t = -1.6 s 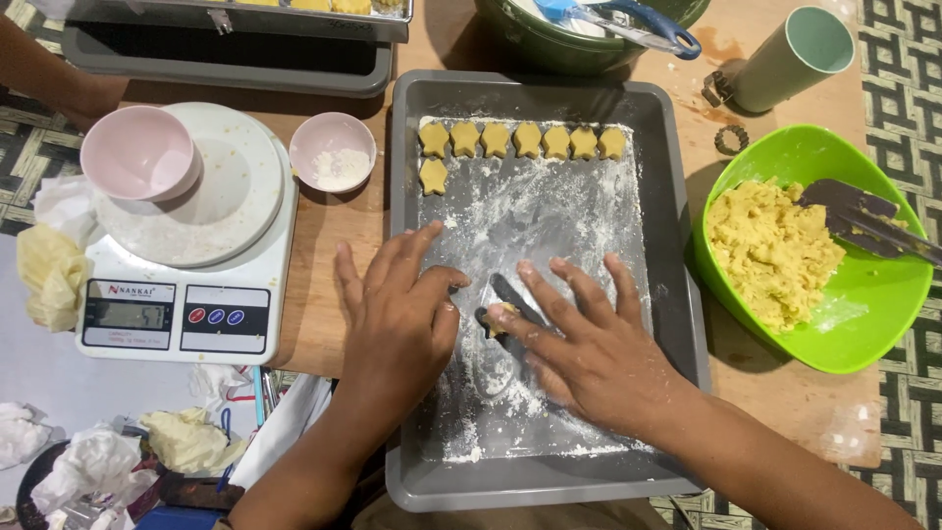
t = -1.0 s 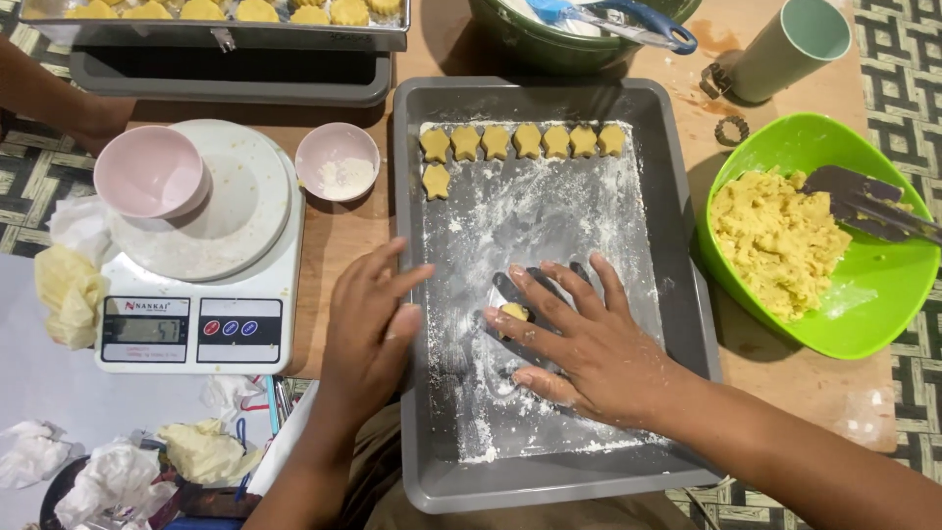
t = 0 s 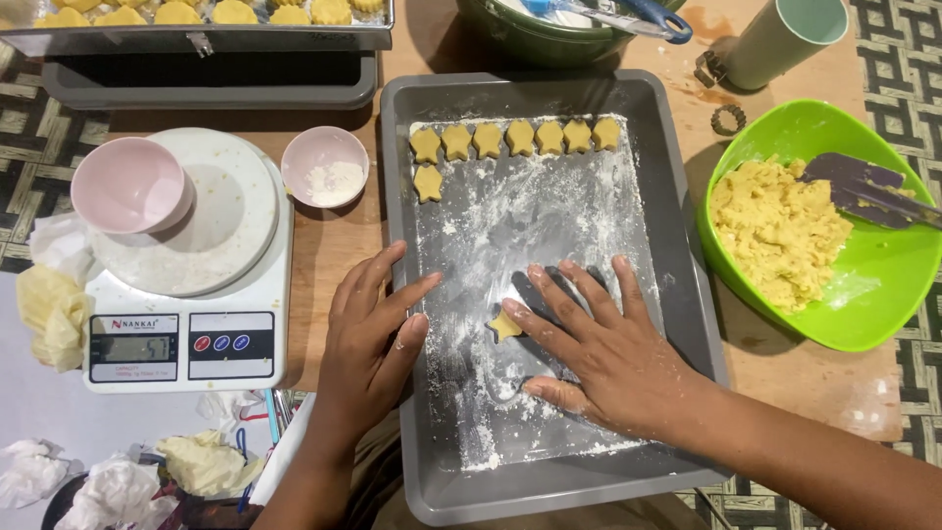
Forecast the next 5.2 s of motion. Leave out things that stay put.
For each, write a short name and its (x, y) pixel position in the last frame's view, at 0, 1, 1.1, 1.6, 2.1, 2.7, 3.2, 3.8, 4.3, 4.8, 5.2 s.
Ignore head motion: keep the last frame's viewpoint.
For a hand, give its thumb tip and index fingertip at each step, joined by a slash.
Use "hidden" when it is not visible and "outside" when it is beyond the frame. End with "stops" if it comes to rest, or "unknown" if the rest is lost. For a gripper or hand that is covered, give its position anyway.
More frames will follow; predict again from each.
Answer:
star-shaped yellow cookie dough piece: (506, 324) (509, 324) (515, 323) (574, 248) (585, 231) (591, 221) (588, 262) (577, 221) (583, 218) (591, 245) (587, 249)
left hand: (419, 318)/(434, 277) (421, 318)/(438, 278) (421, 318)/(438, 278) (422, 317)/(437, 276) (517, 314)/(511, 227) (592, 250)/(599, 196) (587, 289)/(599, 242) (597, 253)/(599, 193) (598, 246)/(602, 191) (599, 280)/(616, 220) (591, 284)/(612, 224)
right hand: (526, 390)/(507, 306) (523, 342)/(470, 298) (524, 346)/(474, 296) (601, 243)/(557, 212) (621, 242)/(585, 180) (640, 245)/(627, 144) (612, 252)/(595, 163) (625, 217)/(620, 196) (861, 128)/(873, 95) (659, 230)/(623, 199) (622, 240)/(575, 239)

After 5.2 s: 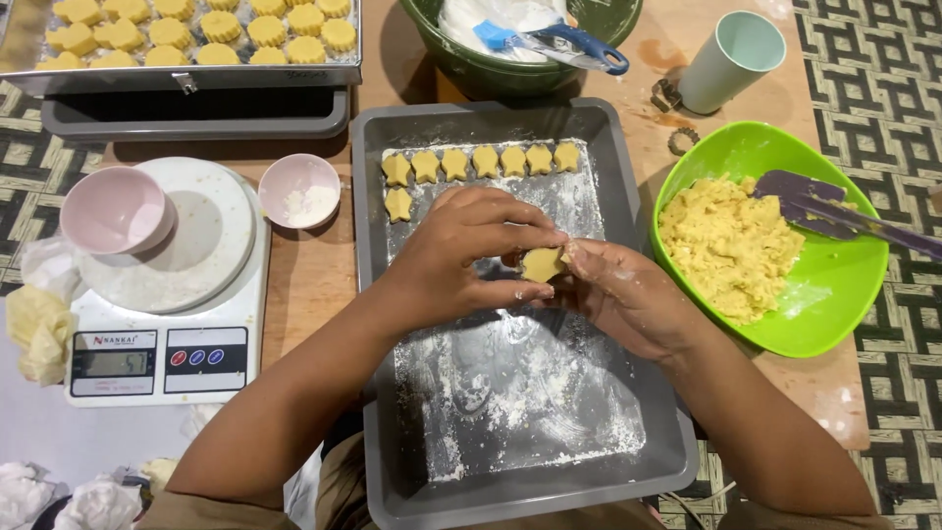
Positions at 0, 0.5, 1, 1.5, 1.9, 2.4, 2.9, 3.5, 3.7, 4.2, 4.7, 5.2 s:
star-shaped yellow cookie dough piece: (542, 264) (554, 268) (581, 263) (552, 296) (548, 261) (539, 225) (546, 235) (538, 241) (539, 243) (543, 261) (528, 237) (525, 238)
left hand: (546, 296)/(559, 239) (413, 185)/(505, 131) (526, 232)/(537, 193) (539, 323)/(546, 273) (538, 286)/(544, 244) (537, 256)/(519, 218) (544, 269)/(529, 223) (542, 276)/(532, 217) (540, 279)/(531, 219) (547, 302)/(544, 231) (538, 269)/(537, 204) (538, 282)/(532, 208)
right hand: (573, 254)/(534, 255) (580, 232)/(530, 233) (584, 220)/(536, 213) (596, 228)/(519, 213) (582, 242)/(521, 222) (561, 248)/(538, 228) (563, 239)/(543, 213) (561, 244)/(543, 213) (560, 246)/(540, 220) (554, 261)/(539, 223) (566, 239)/(528, 236) (549, 271)/(538, 264)

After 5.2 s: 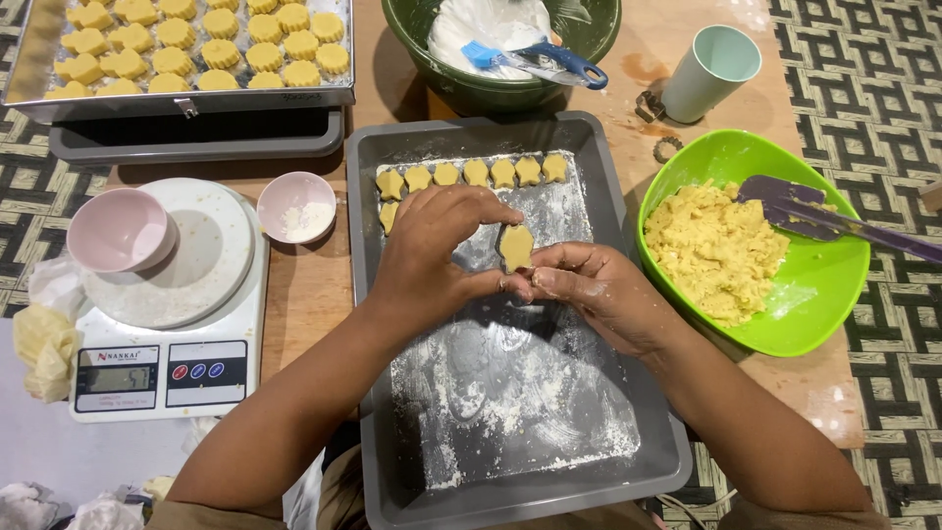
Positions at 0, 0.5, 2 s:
star-shaped yellow cookie dough piece: (515, 246) (526, 264) (525, 269)
left hand: (528, 288)/(519, 217) (537, 314)/(526, 235) (535, 297)/(542, 248)
right hand: (541, 278)/(530, 272) (544, 280)/(539, 279) (589, 240)/(557, 264)

